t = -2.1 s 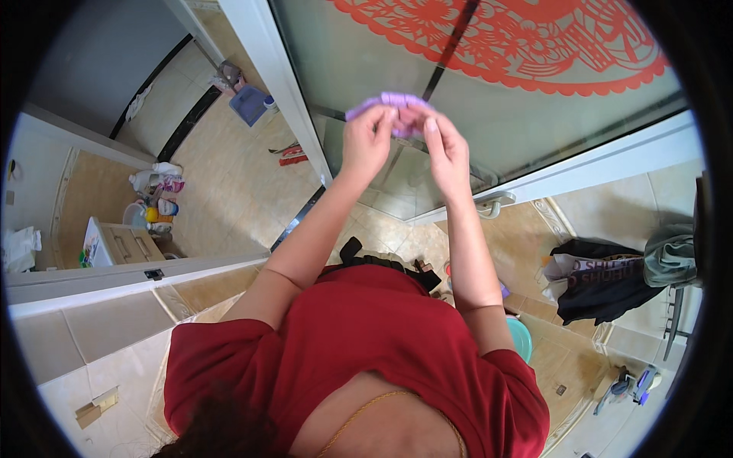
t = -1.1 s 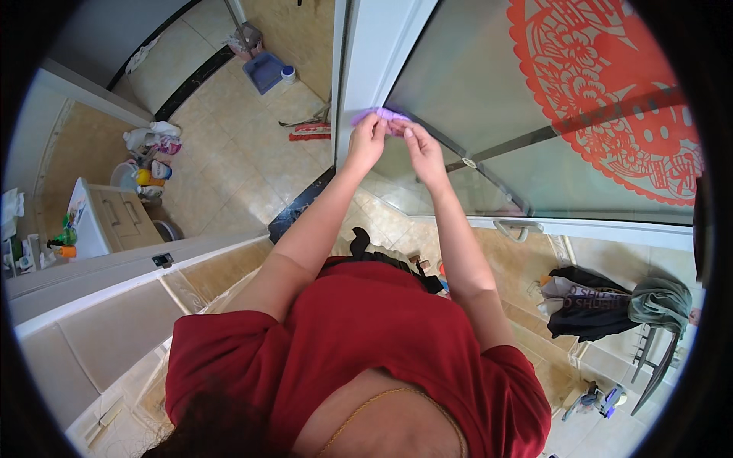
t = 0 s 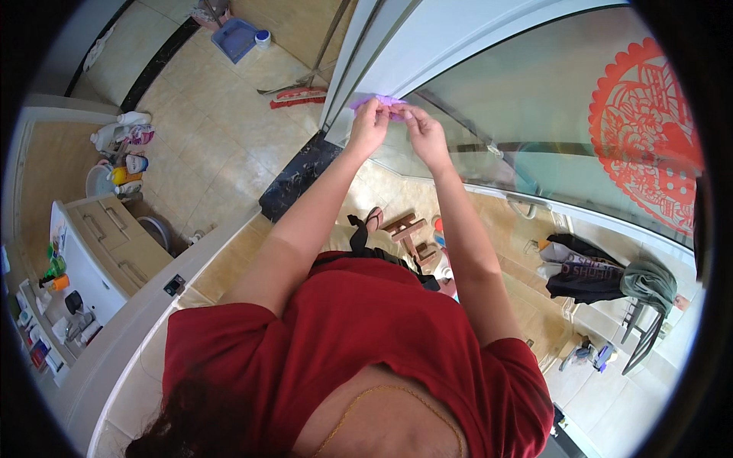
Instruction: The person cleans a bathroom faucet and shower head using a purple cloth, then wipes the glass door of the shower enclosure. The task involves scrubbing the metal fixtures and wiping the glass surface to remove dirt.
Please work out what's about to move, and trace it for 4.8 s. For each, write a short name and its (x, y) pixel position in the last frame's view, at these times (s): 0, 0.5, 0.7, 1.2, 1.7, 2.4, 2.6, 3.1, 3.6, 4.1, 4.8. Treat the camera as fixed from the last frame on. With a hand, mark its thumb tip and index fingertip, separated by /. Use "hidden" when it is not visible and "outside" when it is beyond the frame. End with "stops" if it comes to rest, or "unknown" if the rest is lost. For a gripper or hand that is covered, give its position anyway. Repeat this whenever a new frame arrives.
purple cleaning cloth: (380, 105) (368, 106) (388, 114) (471, 158) (402, 113) (482, 157) (452, 129) (437, 110) (491, 152) (403, 78) (519, 159)
left hand: (384, 111)/(385, 106) (368, 117)/(377, 109) (388, 126)/(399, 120) (457, 168)/(469, 161) (389, 123)/(400, 117) (464, 164)/(480, 158) (436, 138)/(450, 131) (423, 121)/(435, 113) (484, 165)/(492, 158) (394, 99)/(400, 80) (509, 175)/(518, 164)
right hand: (405, 114)/(397, 107) (384, 113)/(380, 112) (407, 123)/(403, 121) (478, 162)/(475, 161) (406, 121)/(403, 116) (472, 166)/(480, 162) (444, 146)/(453, 137) (435, 132)/(440, 118) (487, 160)/(493, 159) (398, 102)/(406, 87) (517, 171)/(521, 170)

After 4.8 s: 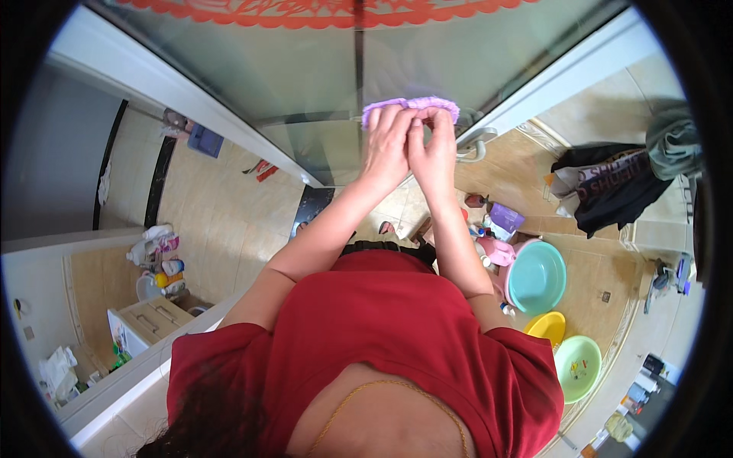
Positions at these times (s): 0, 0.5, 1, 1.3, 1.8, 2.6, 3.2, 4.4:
purple cleaning cloth: (410, 108) (440, 109) (296, 100) (249, 104) (378, 87) (378, 88) (255, 102) (394, 116)
left hand: (415, 131)/(414, 113) (437, 141)/(444, 115) (304, 122)/(301, 107) (260, 124)/(249, 107) (389, 115)/(385, 93) (388, 116)/(387, 96) (265, 122)/(256, 107) (394, 143)/(398, 122)
right hand: (416, 121)/(421, 117) (442, 123)/(448, 118) (300, 121)/(304, 112) (253, 128)/(253, 113) (387, 105)/(391, 99) (387, 109)/(393, 102) (262, 127)/(262, 114) (399, 130)/(404, 128)

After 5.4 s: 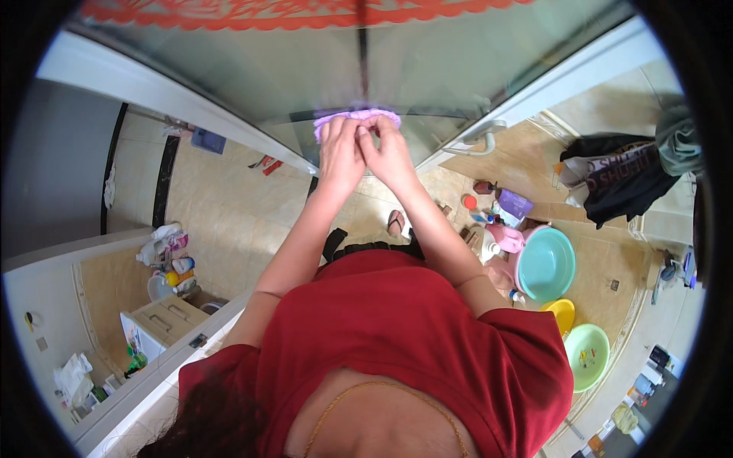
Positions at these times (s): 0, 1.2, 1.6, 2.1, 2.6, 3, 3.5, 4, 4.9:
purple cleaning cloth: (357, 118) (300, 122) (311, 122) (421, 120) (380, 120) (271, 129) (342, 111) (463, 105) (245, 104)
left hand: (359, 137)/(360, 124) (305, 142)/(302, 127) (315, 143)/(312, 126) (422, 141)/(425, 126) (385, 141)/(386, 126) (282, 148)/(274, 132) (349, 130)/(346, 117) (463, 135)/(469, 111) (255, 125)/(247, 108)
right hand: (361, 131)/(364, 127) (297, 138)/(305, 133) (311, 140)/(317, 132) (421, 131)/(426, 128) (380, 131)/(385, 128) (275, 146)/(278, 134) (347, 124)/(352, 118) (467, 117)/(473, 115) (254, 127)/(254, 111)

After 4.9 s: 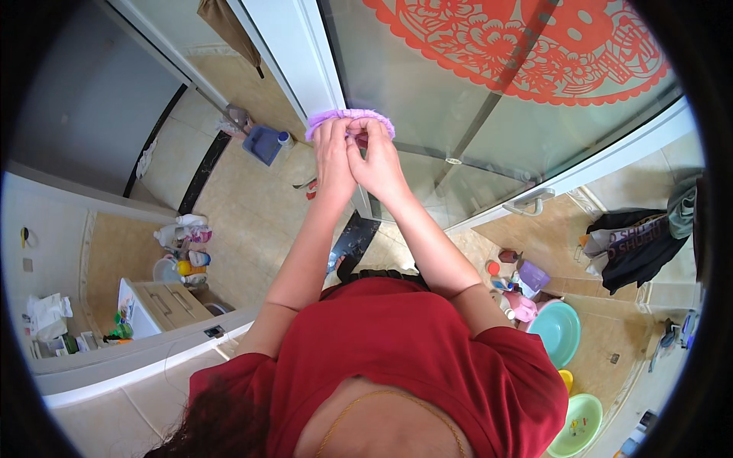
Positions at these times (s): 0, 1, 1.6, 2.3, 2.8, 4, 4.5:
purple cleaning cloth: (349, 118) (535, 156) (426, 121) (424, 112) (546, 152) (378, 95) (529, 136)
left hand: (353, 140)/(351, 123) (533, 186)/(544, 162) (424, 146)/(429, 128) (428, 136)/(427, 117) (544, 184)/(557, 161) (385, 121)/(378, 100) (529, 168)/(537, 142)
right hand: (352, 142)/(355, 127) (538, 170)/(543, 167) (423, 142)/(434, 133) (430, 134)/(435, 121) (554, 168)/(558, 164) (382, 123)/(386, 106) (535, 150)/(542, 145)

